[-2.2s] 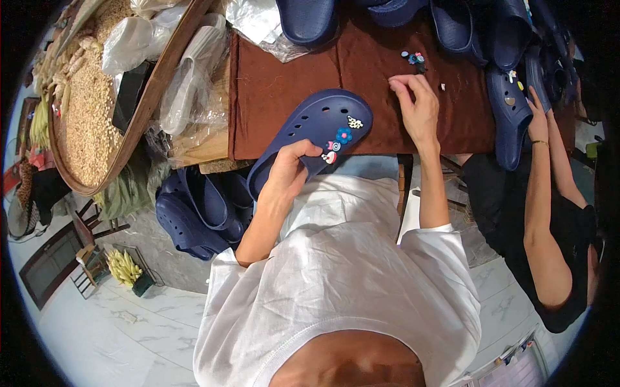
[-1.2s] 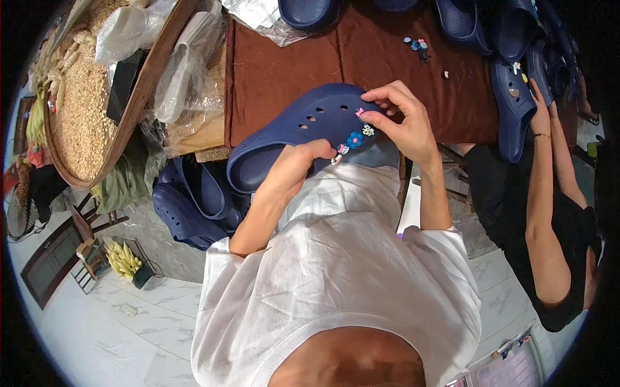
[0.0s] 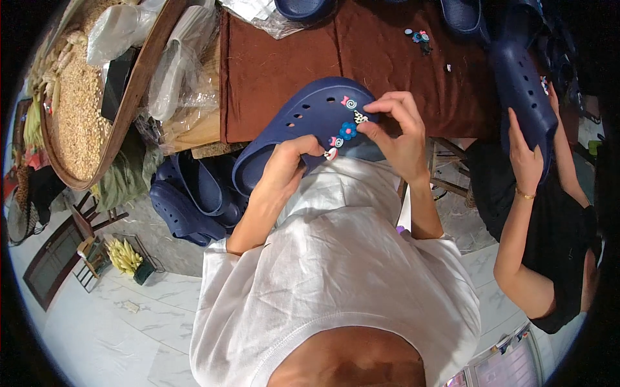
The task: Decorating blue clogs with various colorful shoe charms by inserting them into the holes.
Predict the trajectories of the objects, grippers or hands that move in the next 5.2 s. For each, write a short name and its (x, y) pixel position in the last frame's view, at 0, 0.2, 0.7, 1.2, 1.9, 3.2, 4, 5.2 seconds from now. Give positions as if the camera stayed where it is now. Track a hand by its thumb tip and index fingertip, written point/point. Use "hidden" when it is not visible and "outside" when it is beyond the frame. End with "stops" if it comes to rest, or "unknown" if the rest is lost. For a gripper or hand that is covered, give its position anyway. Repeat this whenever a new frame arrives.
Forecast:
navy blue clog: (303, 129) (299, 130) (303, 124) (305, 124) (301, 121) (302, 122) (301, 127) (300, 105)
pink bow swirl candy charm: (349, 103) (350, 105) (350, 99) (349, 99) (347, 98) (371, 121) (369, 128) hidden
blue and white character charm: (426, 48) (426, 48) (426, 48) (426, 48) (426, 50) (358, 110) (357, 117) hidden
left hand: (320, 149)/(323, 141) (321, 150)/(324, 144) (324, 147)/(329, 137) (322, 148)/(326, 130) (323, 145)/(320, 125) (335, 147)/(343, 128) (336, 153)/(344, 132) (292, 111)/(299, 93)
right hand: (359, 124)/(369, 107) (357, 127)/(366, 115) (360, 114)/(369, 99) (351, 100)/(361, 81) (417, 49)/(430, 43) (362, 107)/(361, 97) (360, 115)/(355, 93) (327, 104)/(328, 67)

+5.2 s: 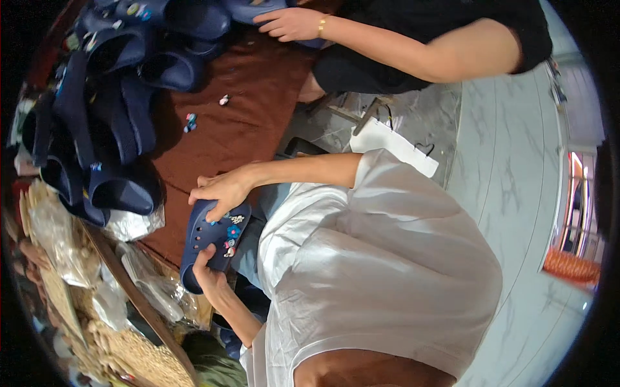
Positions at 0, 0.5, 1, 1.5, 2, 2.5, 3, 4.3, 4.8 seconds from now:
navy blue clog: (210, 238) (208, 238) (202, 238) (204, 234) (205, 235) (206, 244) (209, 251) (214, 264) (207, 252)
blue and white character charm: hidden hidden hidden (213, 215) (216, 215) (216, 227) (218, 227) hidden (205, 229)
left hand: (210, 246)/(206, 231) (191, 234)/(194, 231) (203, 233)/(199, 246) (213, 217)/(184, 241) (208, 226)/(197, 236) (221, 239)/(214, 222) (231, 236)/(219, 223) (242, 250)/(228, 232) (222, 252)/(215, 233)
right hand: (214, 223)/(194, 205) (211, 224)/(197, 201) (223, 215)/(202, 194) (216, 205)/(208, 191) (221, 207)/(210, 189) (231, 217)/(204, 194) (233, 215)/(205, 200) (231, 224)/(203, 201) (215, 214)/(199, 202)

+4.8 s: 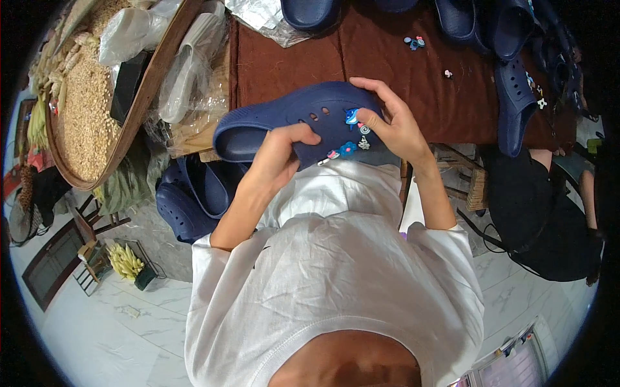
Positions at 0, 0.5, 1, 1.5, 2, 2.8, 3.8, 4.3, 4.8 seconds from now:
blue and white character charm: (352, 117) (352, 120) (347, 114) (354, 117) hidden hidden (358, 132) (349, 122) (353, 116)
light blue lollipop charm: (414, 45) (414, 45) (414, 45) (417, 47) (342, 113) (333, 119) (331, 128) (325, 114) (327, 112)
left hand: (316, 141)/(327, 119) (311, 137)/(326, 120) (314, 118)/(317, 112) (310, 115)/(320, 110) (322, 121)/(327, 110) (335, 124)/(326, 107) (331, 133)/(325, 115) (312, 124)/(312, 107) (305, 127)/(304, 114)
right hand: (355, 113)/(353, 85) (361, 116)/(356, 92) (394, 70)/(395, 61) (413, 49)/(420, 45) (351, 115)/(351, 105) (344, 124)/(344, 118) (338, 131)/(353, 91) (352, 108)/(361, 80) (445, 80)/(448, 67)

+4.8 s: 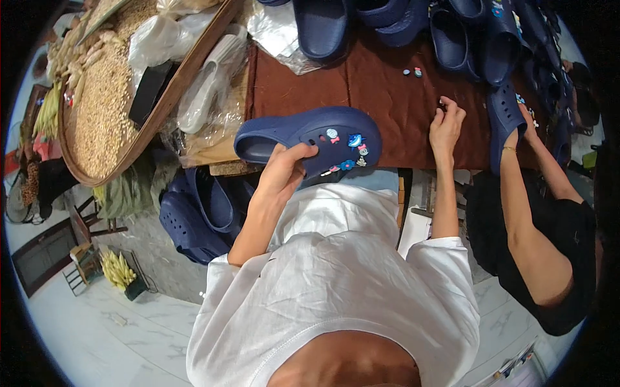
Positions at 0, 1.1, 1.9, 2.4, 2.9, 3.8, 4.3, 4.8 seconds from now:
navy blue clog: (310, 138) (305, 127) (304, 124) (302, 125) (308, 121) (308, 114) (307, 115) (306, 120)
pink bow swirl candy charm: (362, 149) hidden hidden hidden hidden (363, 123) (365, 121) (365, 118)
blue and white character charm: (355, 140) (364, 110) (364, 117) (356, 123) (359, 122) (354, 117) (357, 115) (358, 112)
light blue lollipop charm: (332, 135) (345, 115) (341, 123) (334, 125) (337, 121) (332, 116) (334, 114) (336, 113)
white and pink charm: (443, 105) (341, 126) (338, 134) (326, 134) (327, 128) (326, 124) stops
blue and red charm: (418, 72) (418, 72) (418, 72) (418, 72) (418, 72) (418, 72) (418, 72) (405, 78)
left hand: (312, 148)/(311, 136) (336, 143)/(334, 128) (335, 139)/(332, 127) (330, 135)/(324, 124) (320, 126)/(322, 120) (322, 120)/(313, 108) (301, 126)/(304, 124) (309, 128)/(310, 133)
right hand: (440, 108)/(442, 97) (342, 133)/(349, 122) (340, 139)/(343, 131) (334, 153)/(335, 136) (335, 152)/(336, 133) (404, 86)/(406, 80) (416, 71)/(420, 68) (405, 82)/(407, 78)

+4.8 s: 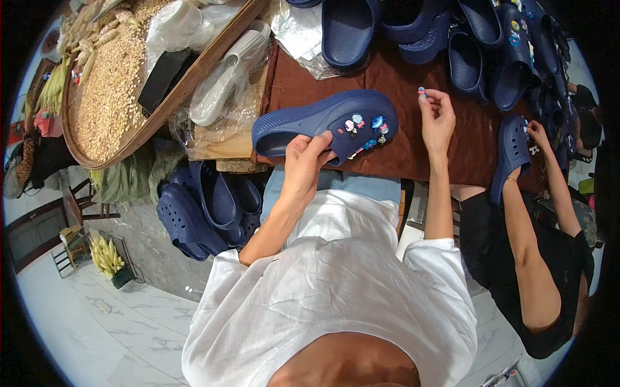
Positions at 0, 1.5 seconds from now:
blue and red charm: (422, 93) (371, 132)
left hand: (328, 132)/(328, 137) (343, 124)/(339, 116)
right hand: (421, 97)/(424, 93) (375, 134)/(370, 124)

